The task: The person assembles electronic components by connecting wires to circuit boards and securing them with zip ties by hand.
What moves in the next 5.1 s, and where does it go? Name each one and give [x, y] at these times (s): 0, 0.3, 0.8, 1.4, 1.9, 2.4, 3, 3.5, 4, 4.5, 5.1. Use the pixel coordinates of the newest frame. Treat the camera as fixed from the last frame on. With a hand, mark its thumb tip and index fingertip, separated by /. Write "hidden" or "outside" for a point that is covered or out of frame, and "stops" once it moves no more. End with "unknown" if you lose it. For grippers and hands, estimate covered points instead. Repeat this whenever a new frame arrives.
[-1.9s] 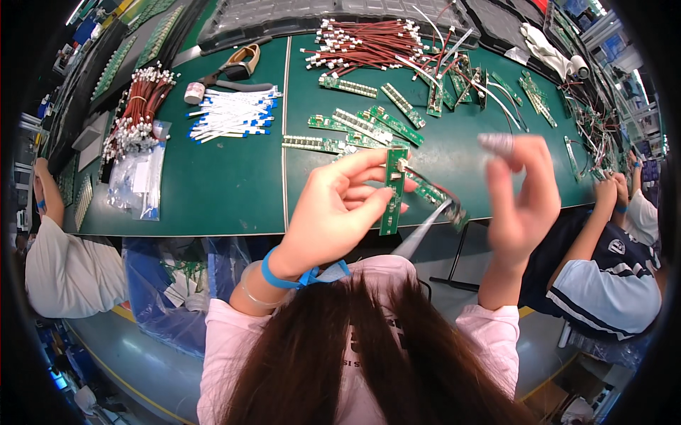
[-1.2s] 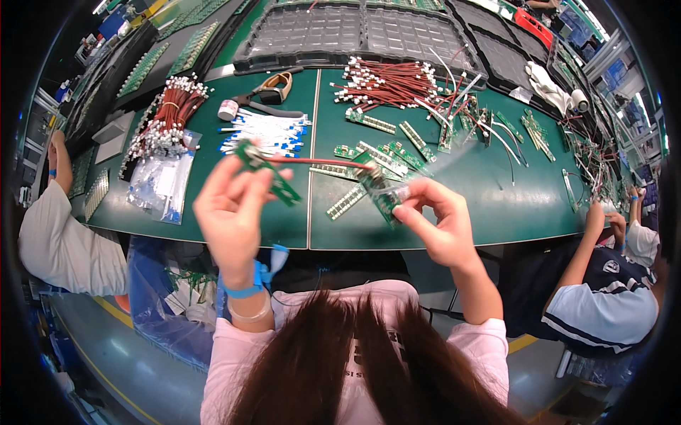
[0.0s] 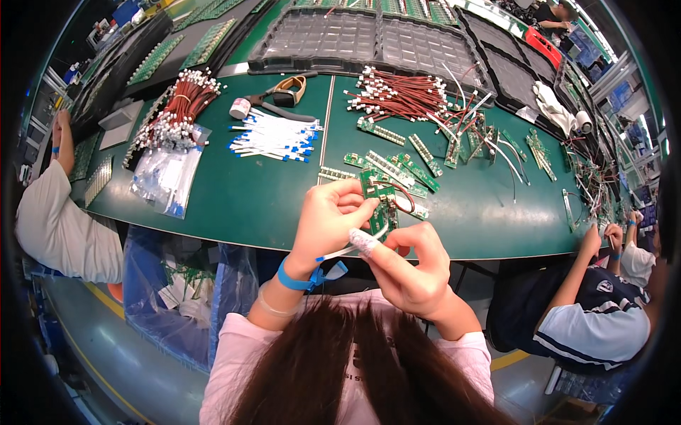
narrow green circuit board: [373, 200] [367, 202] [366, 209] [358, 213] [358, 212] [360, 215] [362, 216] [368, 218] [362, 221] [360, 202] [496, 205]
green circuit board with red wire and ribbon cable: [387, 210] [382, 214] [379, 219] [391, 214] [402, 210] [396, 208] [400, 210] [401, 211] [395, 209] [404, 202] [483, 210]
left hand: [377, 201]/[369, 201] [371, 207]/[364, 208] [369, 218]/[368, 211] [360, 225]/[362, 200] [357, 223]/[356, 206] [359, 228]/[354, 208] [363, 229]/[359, 207] [370, 230]/[370, 214] [364, 231]/[367, 213] [364, 213]/[364, 197] [430, 206]/[431, 192]
right hand: [376, 255]/[365, 238] [354, 263]/[342, 251] [356, 257]/[358, 249] [377, 233]/[391, 231] [382, 231]/[398, 236] [380, 235]/[394, 237] [380, 237]/[391, 230] [387, 239]/[398, 236] [379, 240]/[386, 231] [375, 229]/[391, 220] [519, 203]/[522, 198]

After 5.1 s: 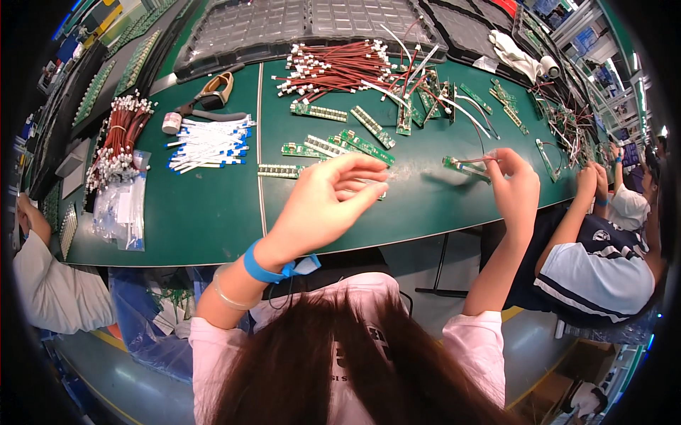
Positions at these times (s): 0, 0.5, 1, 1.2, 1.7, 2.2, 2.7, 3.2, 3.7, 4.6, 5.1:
green circuit board with red wire and ribbon cable: [451, 182] [502, 179] stops
narrow green circuit board: [305, 190] [305, 190] [307, 198] [307, 196] [329, 188] [312, 201] [319, 223] [315, 224] [313, 228] [296, 249] [197, 213]
green circuit board with red wire and ribbon cable: [404, 116] [414, 107] [423, 98] [444, 106] [493, 102] [386, 235] [370, 232] [353, 230] [388, 200] [375, 299] [331, 288]
left hand: [383, 187]/[383, 168] [318, 159]/[317, 142] [306, 205]/[298, 196] [308, 206]/[304, 194] [321, 204]/[321, 190] [315, 200]/[323, 183] [330, 224]/[329, 193] [327, 233]/[326, 198] [326, 223]/[328, 188] [309, 245]/[320, 222] [204, 204]/[202, 185]
right hand: [491, 162]/[493, 155] [396, 86]/[400, 71] [446, 46]/[436, 48] [522, 55]/[508, 37] [560, 32]/[553, 19] [364, 207]/[373, 199] [365, 210]/[372, 212] [359, 217]/[365, 222] [352, 206]/[346, 191] [371, 228]/[349, 227] [347, 274]/[321, 286]

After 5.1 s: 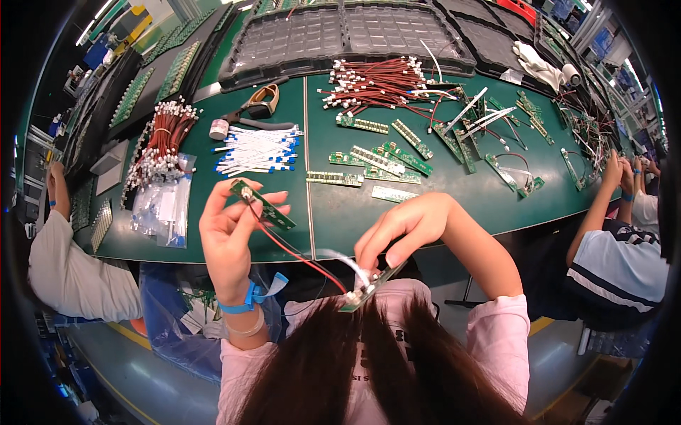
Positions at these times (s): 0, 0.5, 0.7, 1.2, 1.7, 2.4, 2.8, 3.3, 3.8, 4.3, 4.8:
narrow green circuit board: [263, 205] [273, 209] [286, 201] [326, 196] [355, 197] [340, 197] [350, 206] [341, 206] [349, 205] [311, 199] [328, 201]
green circuit board with red wire and ribbon cable: [372, 287] [331, 203] [329, 209] [340, 205] [366, 210] [387, 173] [381, 181] [384, 200] [378, 207] [361, 241] [360, 204]
left hand: [260, 202]/[258, 185] [271, 208]/[276, 189] [286, 201]/[287, 180] [328, 192]/[332, 177] [357, 200]/[361, 187] [337, 207]/[338, 178] [351, 220]/[353, 196] [334, 205]/[309, 163] [338, 197]/[345, 169] [307, 192]/[317, 166] [326, 200]/[321, 182]
right hand: [391, 271]/[366, 282] [340, 219]/[344, 197] [337, 225]/[343, 203] [360, 244]/[336, 232] [330, 277]/[314, 264] [369, 213]/[375, 204] [374, 218]/[380, 209] [389, 223]/[390, 215] [471, 174]/[410, 142] [381, 244]/[371, 239] [365, 219]/[364, 208]

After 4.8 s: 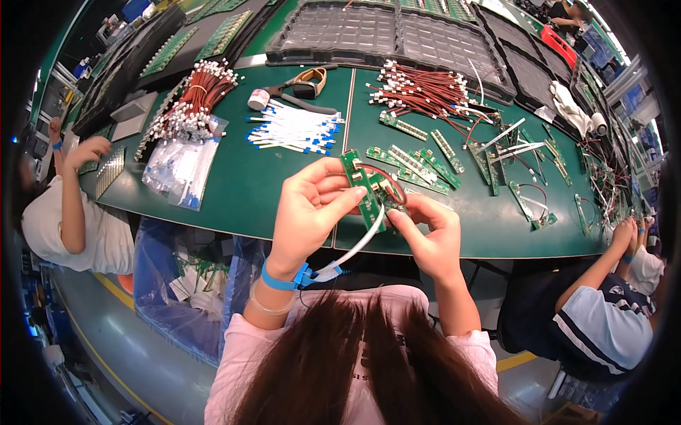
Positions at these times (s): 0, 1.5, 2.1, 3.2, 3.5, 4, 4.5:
narrow green circuit board: [364, 191] [383, 197] [378, 201] [372, 190] [368, 185] [370, 185] [376, 186]
green circuit board with red wire and ribbon cable: [390, 202] [364, 237] [382, 218] [460, 204] [459, 202] [454, 206] [452, 208]
left hand: [363, 190]/[361, 172] [382, 205]/[381, 189] [379, 202]/[375, 188] [373, 209]/[370, 186] [373, 205]/[369, 183] [377, 204]/[371, 183] [383, 208]/[378, 186]
right hand: [393, 217]/[393, 206] [420, 311]/[367, 236] [367, 261]/[377, 253] [396, 212]/[405, 206] [396, 208]/[403, 203] [391, 214]/[407, 200] [396, 214]/[411, 199]

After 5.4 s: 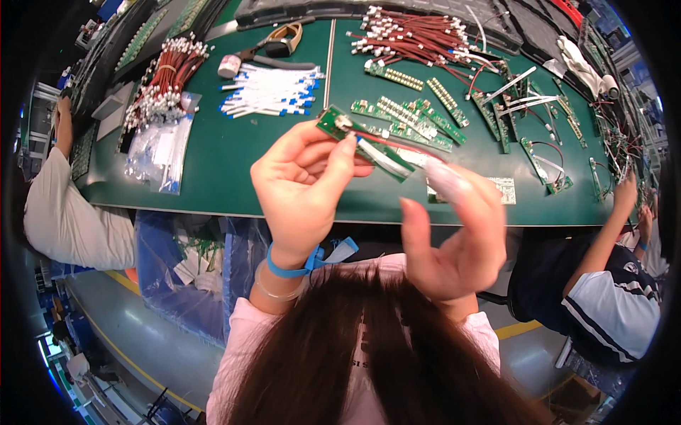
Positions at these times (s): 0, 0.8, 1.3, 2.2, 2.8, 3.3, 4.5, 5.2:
narrow green circuit board: [365, 143] [562, 178] [557, 167] [545, 143] stops
green circuit board with red wire and ribbon cable: [473, 190] [559, 181] [559, 174] stops
narrow green circuit board: [426, 163] [426, 163] [426, 163] [421, 163] [408, 187] [406, 174] [407, 194] [397, 194]
green circuit board with red wire and ribbon cable: [501, 129] [501, 129] [501, 129] [549, 171] [480, 173] [451, 194] [499, 197] [450, 194]
left hand: [349, 143]/[344, 127] [411, 150]/[416, 137] [403, 154]/[407, 137] [404, 179]/[407, 172] [397, 186]/[407, 174] [411, 178]/[414, 149] [401, 214]/[407, 177] [397, 194]/[405, 158]
right hand: [407, 190]/[438, 166] [573, 151]/[577, 153] [521, 105]/[523, 95] [620, 156]/[630, 131] [535, 153]/[518, 138] [460, 174]/[462, 170] [453, 218]/[446, 199] [421, 180]/[423, 158]

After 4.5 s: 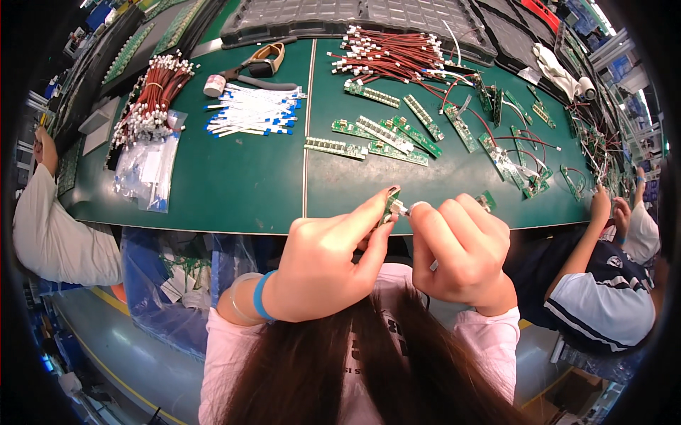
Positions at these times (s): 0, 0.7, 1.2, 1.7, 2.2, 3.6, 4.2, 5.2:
narrow green circuit board: [389, 208] [379, 210] [386, 210] [374, 224] [276, 167] [315, 167] [351, 175] [350, 190]
green circuit board with red wire and ribbon cable: [477, 207] [428, 208] [441, 175] [424, 247] [392, 302] [375, 167] [373, 193] [366, 206]
left hand: [384, 227]/[389, 192] [380, 209]/[387, 174] [383, 219]/[387, 174] [374, 226]/[392, 199] [285, 166]/[298, 141] [325, 154]/[331, 146] [360, 179]/[364, 174] [355, 195]/[353, 197]
right hand: [433, 229]/[426, 211] [402, 194]/[404, 175] [404, 203]/[407, 196] [432, 199]/[411, 193] [421, 285]/[397, 281] [388, 198]/[414, 169] [343, 263]/[321, 247] [351, 252]/[343, 245]

